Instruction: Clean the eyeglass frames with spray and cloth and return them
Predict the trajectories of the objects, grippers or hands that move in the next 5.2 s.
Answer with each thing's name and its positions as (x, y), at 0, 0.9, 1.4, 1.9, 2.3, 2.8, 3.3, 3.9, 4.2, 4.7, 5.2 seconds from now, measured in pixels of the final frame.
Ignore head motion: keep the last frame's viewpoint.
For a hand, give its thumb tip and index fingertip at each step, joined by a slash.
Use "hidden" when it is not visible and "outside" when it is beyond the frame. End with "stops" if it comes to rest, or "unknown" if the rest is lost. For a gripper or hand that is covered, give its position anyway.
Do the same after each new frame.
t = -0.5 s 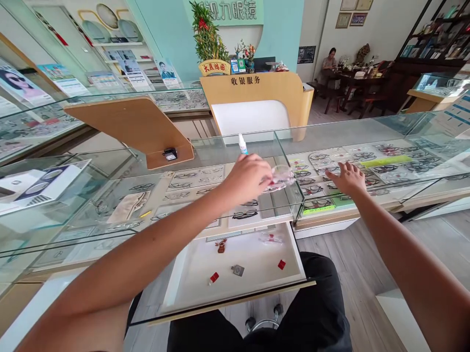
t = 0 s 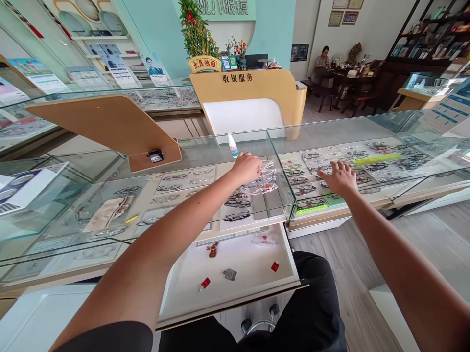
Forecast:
clear pale eyeglass frame: hidden hidden hidden hidden (270, 245) (263, 155) (262, 157) stops
left hand: (259, 173)/(259, 173) (270, 209)/(271, 199) unknown
right hand: (319, 170)/(331, 162) (319, 170)/(331, 162) (319, 170)/(331, 163) (319, 171)/(331, 163) (319, 171)/(332, 162) (318, 170)/(331, 162) (319, 171)/(331, 162) (322, 167)/(327, 162) (248, 233)/(252, 234) (239, 222)/(238, 213) unknown

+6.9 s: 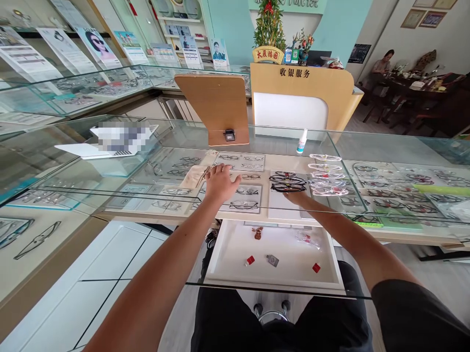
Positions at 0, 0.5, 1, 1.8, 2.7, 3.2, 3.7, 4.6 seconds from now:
bunch of dark eyeglass frames with tags: hidden hidden (274, 231) (283, 164) (288, 166) stops
left hand: (239, 176)/(232, 168) (239, 176)/(231, 168) (239, 175)/(232, 167) (240, 175)/(232, 168) (239, 175)/(231, 168) (238, 176)/(230, 169) (238, 175)/(231, 168) (226, 171)/(228, 170)

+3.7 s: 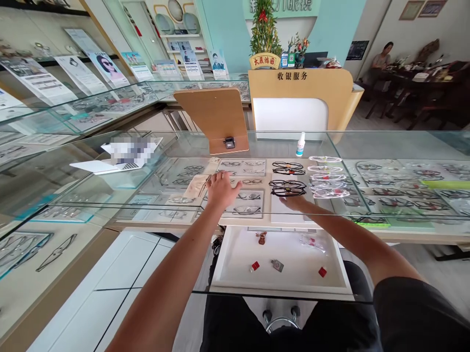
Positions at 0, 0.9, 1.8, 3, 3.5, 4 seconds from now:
bunch of thin metal eyeglass frames: (248, 203) (248, 203) (248, 203) (245, 204) (248, 203) (250, 253)
left hand: (239, 181)/(232, 175) (227, 178)/(230, 177) (232, 181)/(231, 182) (220, 186)/(221, 191) stops

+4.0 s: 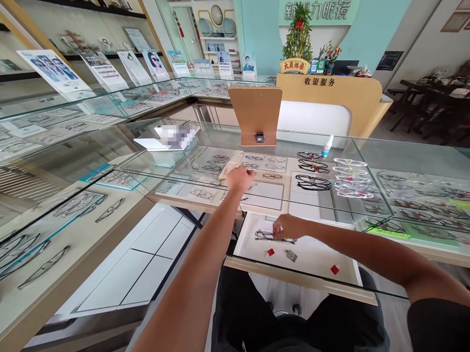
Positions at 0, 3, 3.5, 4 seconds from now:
bunch of thin metal eyeglass frames: (270, 236) (274, 176) stops
thin brown eyeglass frame: (272, 176) hidden hidden (271, 193)

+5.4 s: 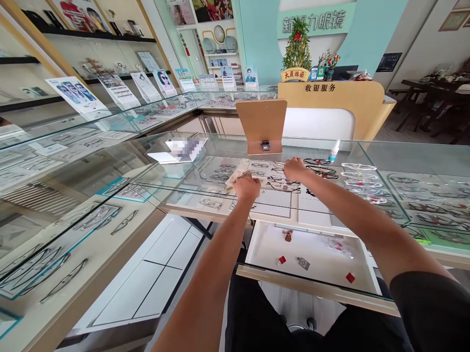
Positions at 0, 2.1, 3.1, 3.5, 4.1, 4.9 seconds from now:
glass display case door: (312, 279) (312, 279) (312, 279) (312, 279) (314, 261) (306, 211)
thin silver eyeglass frames: hidden (286, 194) (282, 158) stops
left hand: (253, 179)/(251, 180) (253, 180)/(252, 182) (254, 179)/(251, 179) (253, 179)/(252, 180) (262, 180)/(258, 181) (322, 341)/(311, 338)
right hand: (283, 177)/(284, 170) (275, 207)/(275, 199) (277, 156)/(284, 161) (296, 156)/(293, 159) (388, 265)/(384, 245) (406, 198)/(411, 191)

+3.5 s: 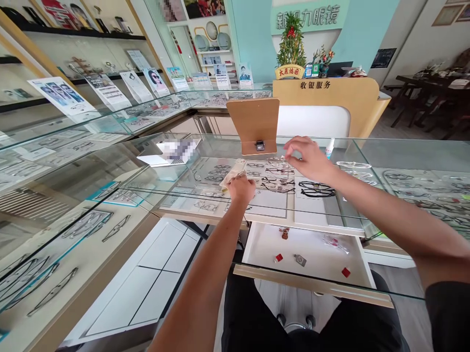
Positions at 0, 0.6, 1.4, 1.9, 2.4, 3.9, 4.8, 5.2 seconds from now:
white drawer with wooden front: (304, 258) (304, 258) (304, 258) (304, 258) (304, 258) (299, 230) (291, 222) (291, 222)
glass display case door: (312, 276) (307, 259) (298, 213) stops
left hand: (247, 181)/(246, 181) (255, 182)/(252, 183) (321, 340)/(309, 338) (318, 326)/(308, 320) unknown
right hand: (288, 157)/(285, 160) (383, 264)/(379, 244) (399, 195)/(404, 188) (392, 204)/(399, 185) (392, 204)/(401, 186) (394, 197)/(405, 188) (367, 195)/(359, 194) (330, 192)/(327, 191)

